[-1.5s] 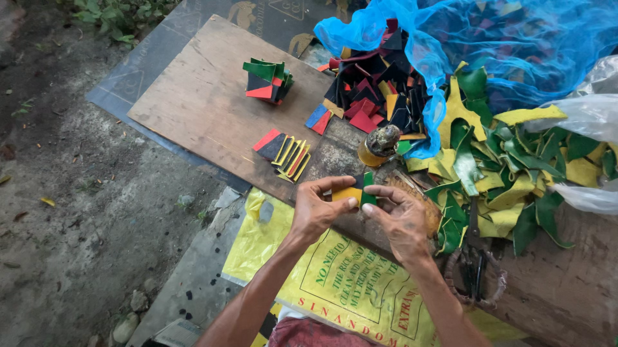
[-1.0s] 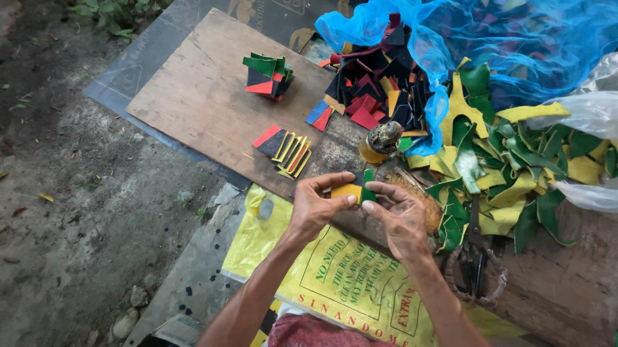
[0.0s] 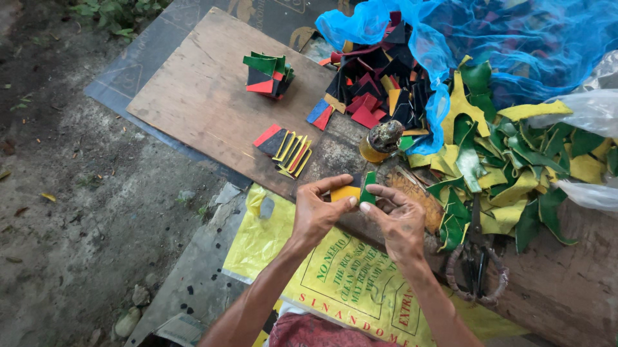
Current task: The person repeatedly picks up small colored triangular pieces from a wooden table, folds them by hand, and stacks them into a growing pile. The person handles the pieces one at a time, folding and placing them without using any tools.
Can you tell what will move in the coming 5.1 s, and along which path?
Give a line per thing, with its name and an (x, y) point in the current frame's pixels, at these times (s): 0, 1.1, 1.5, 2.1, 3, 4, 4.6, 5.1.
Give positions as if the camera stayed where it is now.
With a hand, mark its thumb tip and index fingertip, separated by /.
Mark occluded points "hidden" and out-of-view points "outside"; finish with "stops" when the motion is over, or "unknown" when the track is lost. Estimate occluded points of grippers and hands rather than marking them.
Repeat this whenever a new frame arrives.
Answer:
yellow and black leather piece: (347, 191) (351, 199) (350, 200) (351, 202) (350, 211) (321, 217) (287, 221) (257, 213)
green leather wedge: (369, 188) (371, 198) (371, 198) (369, 203) (367, 211) (338, 216) (300, 219) (276, 216)
left hand: (356, 199)/(351, 179) (358, 200)/(357, 185) (358, 199)/(356, 185) (359, 202)/(355, 187) (359, 201)/(358, 190) (329, 200)/(328, 192) (298, 203)/(296, 194) (281, 198)/(281, 195)
right hand: (365, 207)/(370, 187) (368, 211)/(371, 188) (367, 209)/(370, 189) (371, 206)/(375, 189) (368, 208)/(370, 188) (347, 202)/(345, 194) (314, 204)/(313, 195) (294, 203)/(294, 195)

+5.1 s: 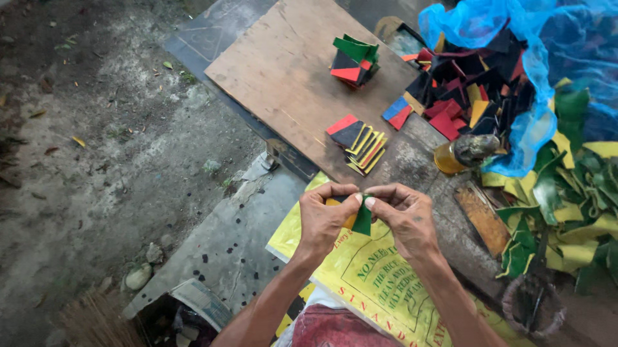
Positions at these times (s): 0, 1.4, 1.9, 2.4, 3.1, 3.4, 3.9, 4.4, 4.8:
yellow and black leather piece: (345, 210) (353, 152) (354, 162) (336, 67) (332, 73) stops
green leather wedge: (363, 216) (372, 142) (370, 154) (346, 51) (341, 56) stops
red and black leather piece: (345, 130) (345, 130) (345, 130) (345, 130) (345, 130) (337, 124) (291, 132) (351, 200) (372, 208)
green leather wedge: hidden hidden hidden hidden hidden (348, 123) (292, 114) (355, 177) (397, 205)
left hand: (359, 196)/(357, 192) (362, 150)/(359, 146) (351, 137)/(348, 143) (334, 38)/(324, 35) (334, 143)/(337, 121) (337, 127)/(339, 120) (271, 104)/(271, 98) (348, 167)/(348, 156) (381, 194)/(383, 187)
right hand: (370, 203)/(369, 195) (380, 146)/(372, 146) (373, 167)/(379, 142) (391, 168)/(393, 168) (371, 141)/(362, 117) (370, 137)/(360, 116) (341, 141)/(341, 134) (369, 183)/(367, 168) (405, 214)/(401, 188)

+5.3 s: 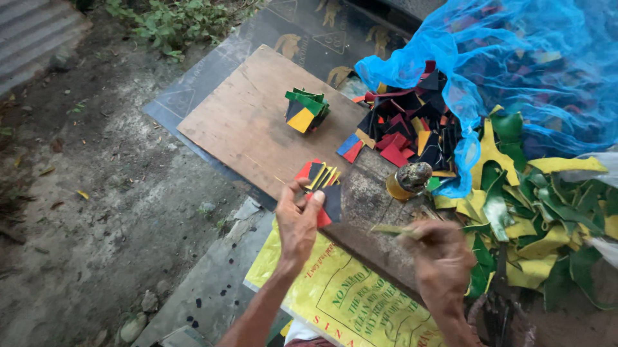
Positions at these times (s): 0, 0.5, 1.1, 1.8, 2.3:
red and black leather piece: (325, 205) (362, 212) (360, 210) stops
green leather wedge: (391, 230) (389, 213) (382, 213) stops
left hand: (323, 198)/(318, 187) (363, 221)/(364, 200) (362, 220)/(363, 196) (357, 218)/(360, 196) (363, 222)/(361, 194)
right hand: (400, 237)/(413, 226) (392, 224)/(392, 210) (380, 225)/(383, 207) (388, 219)/(381, 208) (380, 223)/(382, 206)

